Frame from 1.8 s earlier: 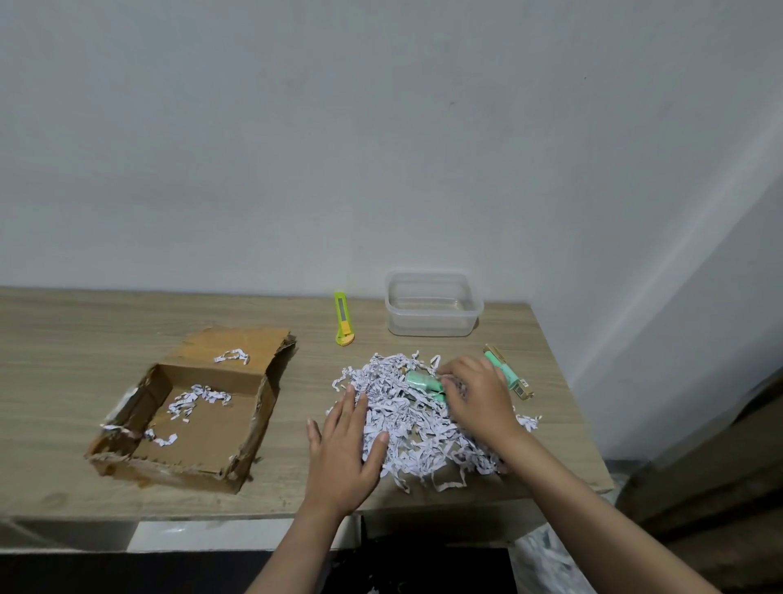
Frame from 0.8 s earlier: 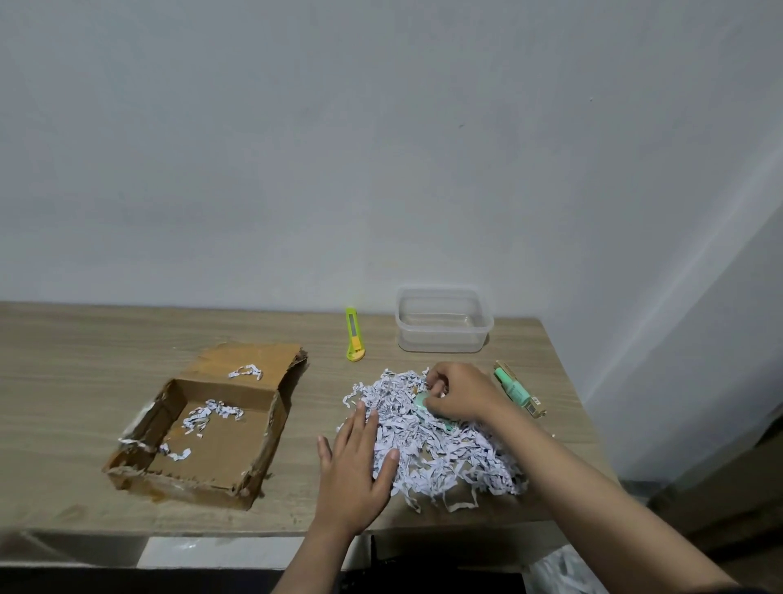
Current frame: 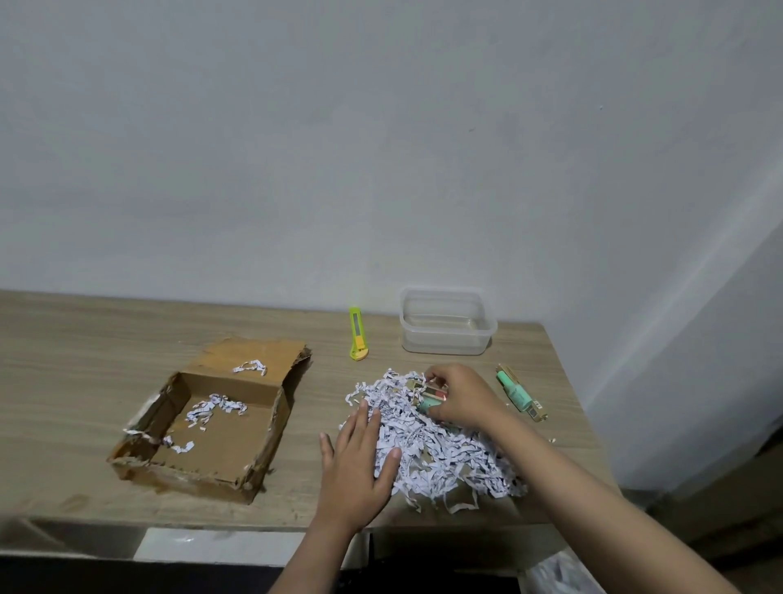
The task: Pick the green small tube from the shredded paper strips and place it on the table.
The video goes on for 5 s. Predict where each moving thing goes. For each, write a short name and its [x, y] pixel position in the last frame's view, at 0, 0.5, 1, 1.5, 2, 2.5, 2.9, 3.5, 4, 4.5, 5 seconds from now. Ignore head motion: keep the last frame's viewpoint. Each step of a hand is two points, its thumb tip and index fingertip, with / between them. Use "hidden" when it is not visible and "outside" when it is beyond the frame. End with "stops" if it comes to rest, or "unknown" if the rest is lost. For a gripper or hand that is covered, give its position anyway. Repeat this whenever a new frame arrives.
green tube bundle with cardboard backing: [432, 399] [452, 381] [508, 349] [469, 371] [456, 369] [469, 369] [480, 374] [472, 388] [466, 402] [487, 400] [551, 384]
left hand: [396, 447]/[379, 403] [406, 440]/[390, 396] [396, 448]/[381, 403] [401, 448]/[385, 404] [451, 407]/[434, 387] [447, 404]/[447, 400] [409, 395]/[407, 380] [450, 425]/[436, 401] [444, 436]/[432, 417] [431, 428]/[431, 418] [403, 428]/[369, 391]
right hand: [424, 411]/[421, 381] [436, 384]/[436, 332] [503, 343]/[517, 311] [469, 363]/[486, 339] [457, 359]/[480, 339] [468, 360]/[498, 341] [481, 364]/[511, 347] [474, 382]/[508, 365] [469, 398]/[505, 379] [491, 391]/[520, 376] [548, 372]/[556, 358]

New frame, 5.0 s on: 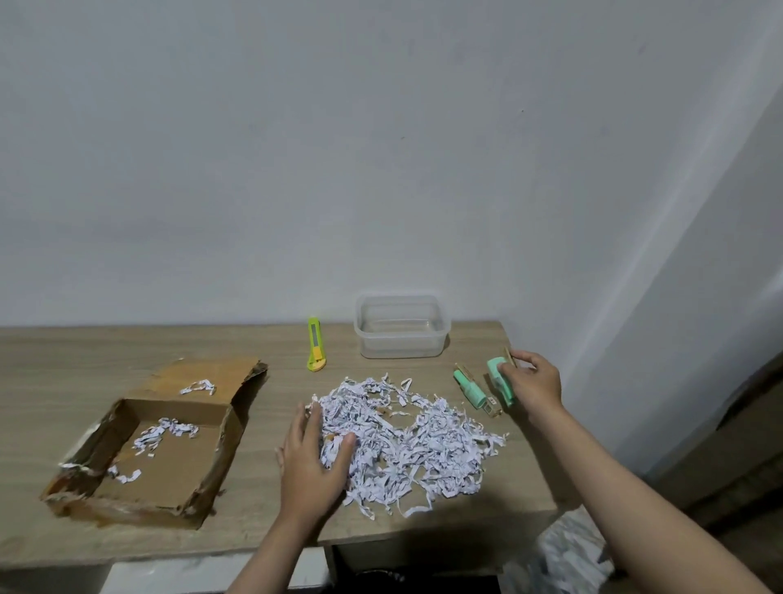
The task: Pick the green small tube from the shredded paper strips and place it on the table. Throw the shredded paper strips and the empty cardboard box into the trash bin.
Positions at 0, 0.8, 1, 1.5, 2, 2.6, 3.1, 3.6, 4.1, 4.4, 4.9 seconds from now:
pile of white shredded paper: [401, 446] [401, 446] [402, 443] [391, 438] [407, 441] outside outside outside stops
small clump of white paper scraps: hidden hidden hidden hidden hidden [403, 387] [403, 387] [403, 387] [403, 387] [403, 387] [402, 421]
left hand: [352, 434]/[322, 400] [343, 404]/[307, 387] [357, 400]/[336, 382] [375, 399]/[385, 382] [379, 409]/[393, 395] outside outside [355, 569]/[367, 579] [351, 472]/[334, 445] [354, 468]/[334, 429] [353, 468]/[333, 429]
right hand: [499, 367]/[506, 353] [479, 426]/[489, 409] [454, 436]/[473, 409] [400, 408]/[404, 390] [423, 400]/[416, 386] outside outside outside [404, 451]/[411, 427] [392, 418]/[410, 377] [409, 428]/[399, 413]

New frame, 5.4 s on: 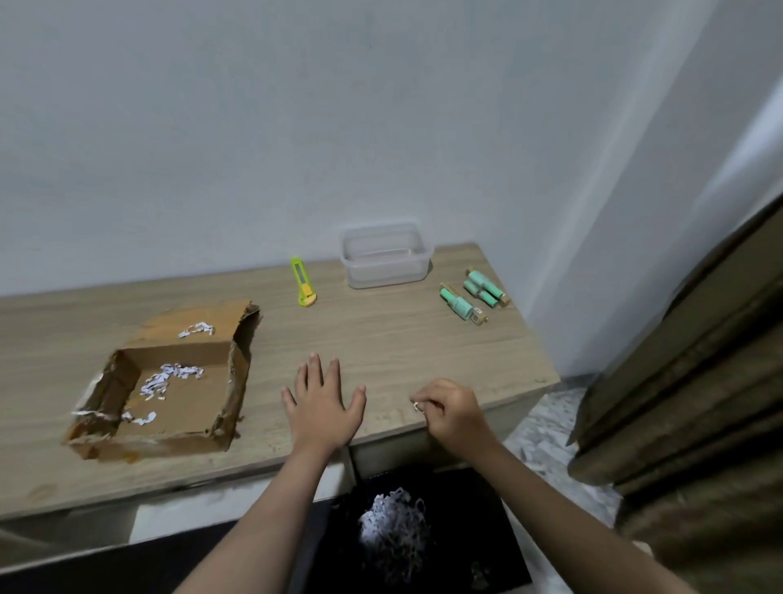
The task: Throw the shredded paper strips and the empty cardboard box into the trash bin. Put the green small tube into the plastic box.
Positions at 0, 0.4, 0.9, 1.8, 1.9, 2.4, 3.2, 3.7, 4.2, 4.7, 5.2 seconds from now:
brown cardboard box: [164, 389] [164, 389] [164, 389] [186, 385] [188, 384] [196, 390] [396, 453] [441, 554] [406, 553] [406, 553] hidden
left hand: [360, 385]/[335, 359] [359, 387]/[335, 361] [349, 391]/[340, 377] [129, 445]/[95, 397] [128, 443]/[97, 397] [120, 452]/[81, 400] [330, 535]/[293, 472] outside/[380, 589] [371, 560]/[353, 526] [345, 394]/[335, 374] [367, 345]/[346, 319]
right hand: [427, 404]/[413, 401] [414, 473]/[411, 471] [397, 425]/[393, 423] [215, 318]/[217, 311] [216, 317]/[223, 311] [211, 369]/[212, 353] [404, 486]/[429, 436] outside/[496, 556] [432, 530]/[444, 501] [439, 386]/[442, 367] [459, 312]/[476, 289]

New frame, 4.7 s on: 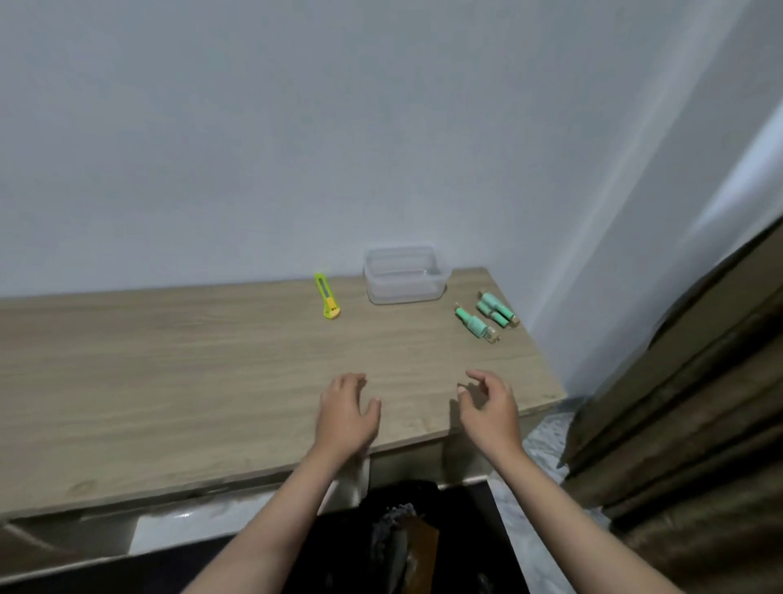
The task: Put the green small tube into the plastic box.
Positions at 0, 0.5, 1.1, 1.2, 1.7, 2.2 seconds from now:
green tube bundle with cardboard backing: [495, 309] [495, 309] [474, 308] [472, 306] [408, 254] [402, 277]
small green tube with cardboard backing: [475, 325] [475, 325] [465, 315] [465, 309] [405, 254] [395, 281]
left hand: [378, 396]/[364, 379] [391, 354]/[370, 329] stops
right hand: [464, 392]/[466, 375] [477, 326]/[492, 306] [462, 323]/[460, 301] [459, 318]/[459, 295] [405, 268]/[396, 249] [402, 286]/[388, 274]

